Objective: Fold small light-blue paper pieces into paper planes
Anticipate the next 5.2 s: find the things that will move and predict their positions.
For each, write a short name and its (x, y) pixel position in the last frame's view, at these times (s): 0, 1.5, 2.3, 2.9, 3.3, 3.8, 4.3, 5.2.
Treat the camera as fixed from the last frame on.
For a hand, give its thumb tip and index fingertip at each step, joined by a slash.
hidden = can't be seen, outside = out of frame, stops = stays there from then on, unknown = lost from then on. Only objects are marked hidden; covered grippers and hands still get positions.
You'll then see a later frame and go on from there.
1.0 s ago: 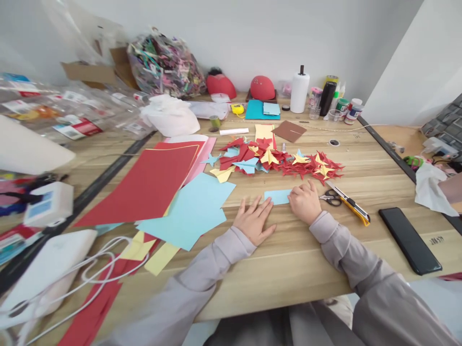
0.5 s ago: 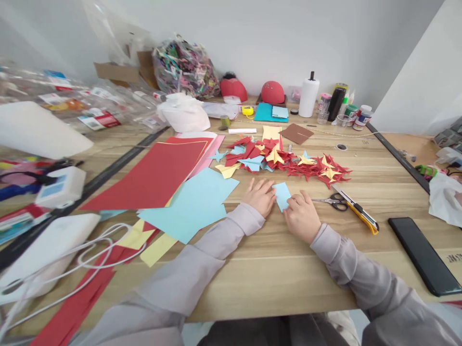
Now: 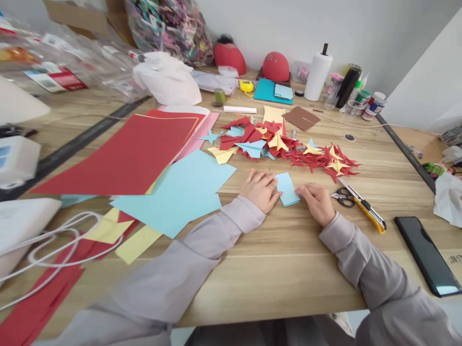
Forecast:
left hand: (282, 192)/(280, 182) (286, 199)/(281, 181) (283, 197)/(281, 182) (276, 192)/(281, 181) (276, 191)/(281, 180) (286, 201)/(286, 195) (286, 201)/(286, 190) (276, 181)/(283, 176)
right hand: (300, 186)/(295, 197) (296, 195)/(294, 196) (298, 198)/(286, 199) (290, 201)/(281, 198) (290, 211)/(284, 213) (292, 206)/(283, 201) (291, 207)/(282, 203) (289, 204)/(280, 195)

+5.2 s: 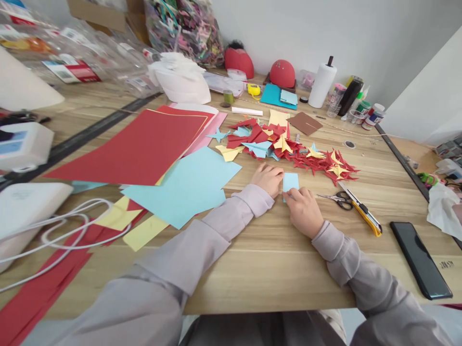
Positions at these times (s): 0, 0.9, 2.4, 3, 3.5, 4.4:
left hand: (278, 181)/(286, 178) (287, 205)/(286, 207) (281, 188)/(286, 184) (278, 189)/(287, 182) (280, 190)/(288, 184) (284, 188)/(290, 187)
right hand: (290, 204)/(282, 195) (285, 194)/(281, 185) (289, 195)/(283, 189) (298, 193)/(299, 184) (288, 198)/(290, 187) (298, 188)/(300, 173)

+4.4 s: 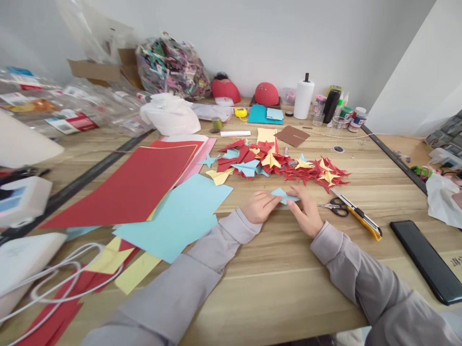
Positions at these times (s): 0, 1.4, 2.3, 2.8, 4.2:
small light-blue folded paper: (284, 196) (284, 208) (286, 195) (284, 203) (282, 209)
right hand: (288, 202)/(289, 186) (291, 194)/(289, 197) (286, 201)/(285, 200) stops

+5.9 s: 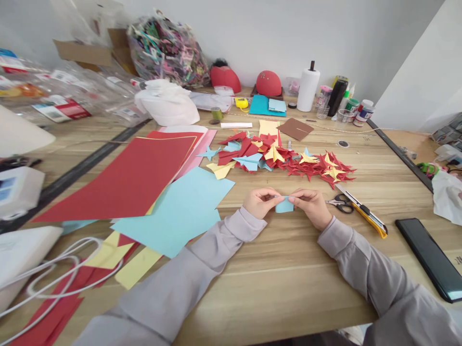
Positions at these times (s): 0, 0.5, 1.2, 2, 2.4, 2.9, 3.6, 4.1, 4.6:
small light-blue folded paper: (284, 205) (282, 209) (283, 207) (286, 204) (288, 199) (287, 199) (289, 196) stops
right hand: (288, 200)/(289, 201) (286, 202)/(285, 204) (287, 199)/(288, 202) (290, 197)/(291, 201) (292, 194)/(292, 197) (293, 193)/(293, 196) (294, 191)/(295, 194) (295, 190)/(295, 193) (298, 187)/(296, 198)

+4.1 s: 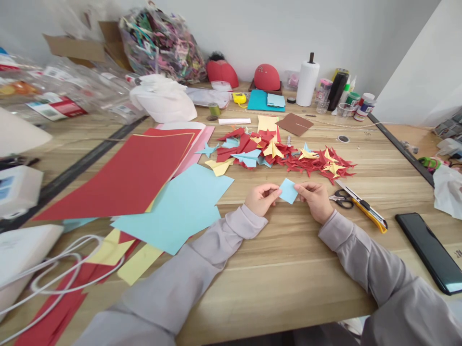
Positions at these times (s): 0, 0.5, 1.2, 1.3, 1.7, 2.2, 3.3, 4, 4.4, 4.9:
small light-blue folded paper: (288, 191) (287, 191) (288, 194) (289, 200) (293, 210) (291, 213) (291, 201) (279, 200) (278, 197) (288, 209)
left hand: (285, 191)/(282, 193) (284, 191)/(281, 191) (286, 195)/(283, 194) (288, 197)/(283, 198) (292, 205)/(287, 206) (289, 203)/(287, 211) (288, 196)/(285, 198) (284, 189)/(281, 194) (279, 185)/(277, 188) (288, 200)/(286, 206)
right hand: (294, 186)/(295, 189) (297, 183)/(295, 194) (289, 195)/(290, 196) (288, 197)/(288, 196) (289, 195)/(295, 203) (284, 200)/(294, 204) (292, 188)/(299, 196) (291, 198)/(294, 201) (292, 191)/(293, 195) (287, 197)/(290, 199)

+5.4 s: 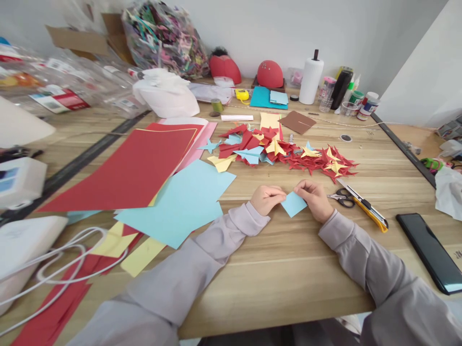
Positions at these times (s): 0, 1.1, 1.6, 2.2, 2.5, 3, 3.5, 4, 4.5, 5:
small light-blue folded paper: (293, 204) (287, 204) (286, 207) (285, 205) (281, 199) (280, 197) (281, 195) (283, 191) (289, 186) (290, 189)
left hand: (288, 197)/(285, 206) (289, 195)/(288, 194) (288, 194)/(287, 196) (288, 193)/(287, 195) (285, 187)/(282, 189) (282, 184)/(279, 185) (281, 184)/(280, 184) (281, 182)/(279, 179) (287, 187)/(284, 191) (287, 186)/(284, 190)
right hand: (293, 190)/(296, 194) (288, 196)/(289, 199) (288, 197)/(289, 201) (289, 197)/(289, 201) (292, 196)/(294, 200) (290, 194)/(291, 196) (292, 194)/(291, 194) (290, 193)/(294, 194) (288, 201)/(286, 204) (298, 184)/(300, 176)

